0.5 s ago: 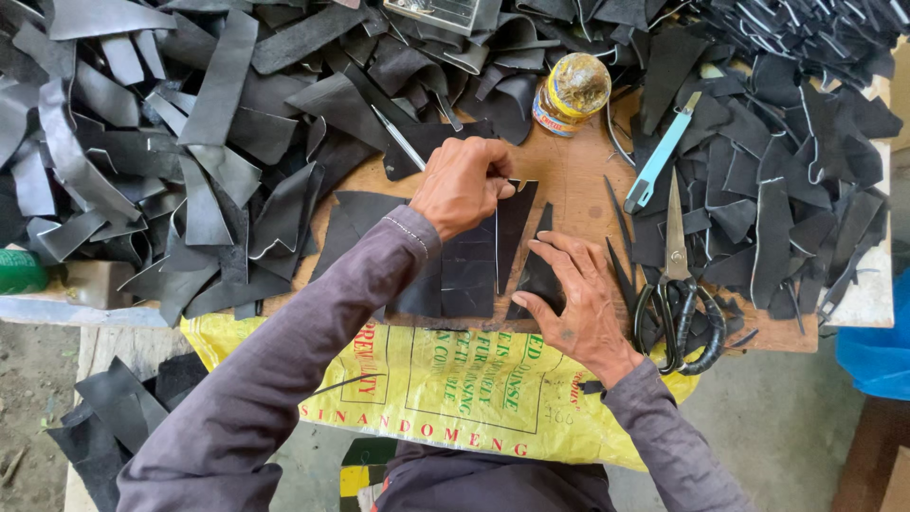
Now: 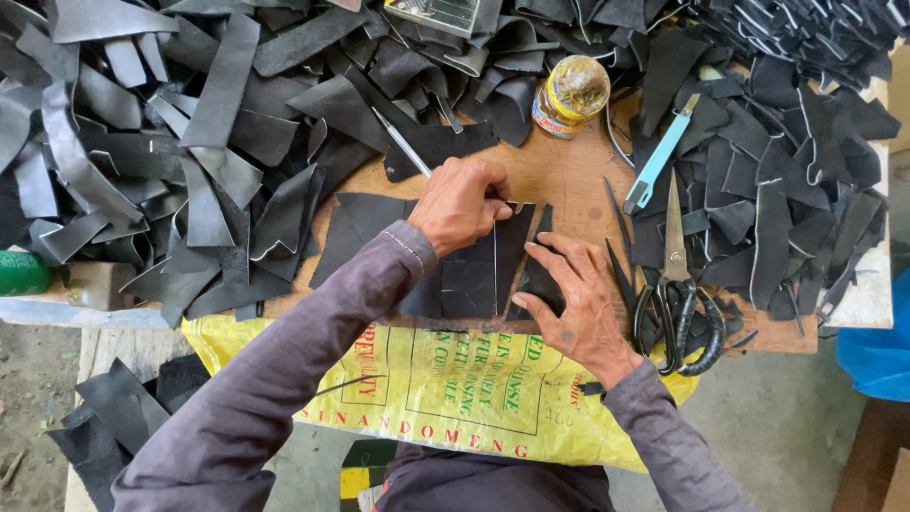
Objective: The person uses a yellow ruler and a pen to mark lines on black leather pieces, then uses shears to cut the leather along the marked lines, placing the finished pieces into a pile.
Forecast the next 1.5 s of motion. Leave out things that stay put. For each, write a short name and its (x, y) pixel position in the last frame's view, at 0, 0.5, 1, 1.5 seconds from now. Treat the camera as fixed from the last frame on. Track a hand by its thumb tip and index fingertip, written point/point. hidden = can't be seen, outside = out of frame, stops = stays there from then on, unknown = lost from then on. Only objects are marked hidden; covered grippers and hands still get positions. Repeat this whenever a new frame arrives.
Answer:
left hand: (503, 208)/(501, 196) (492, 214)/(492, 194) (496, 282)/(496, 254) (503, 261)/(512, 206)

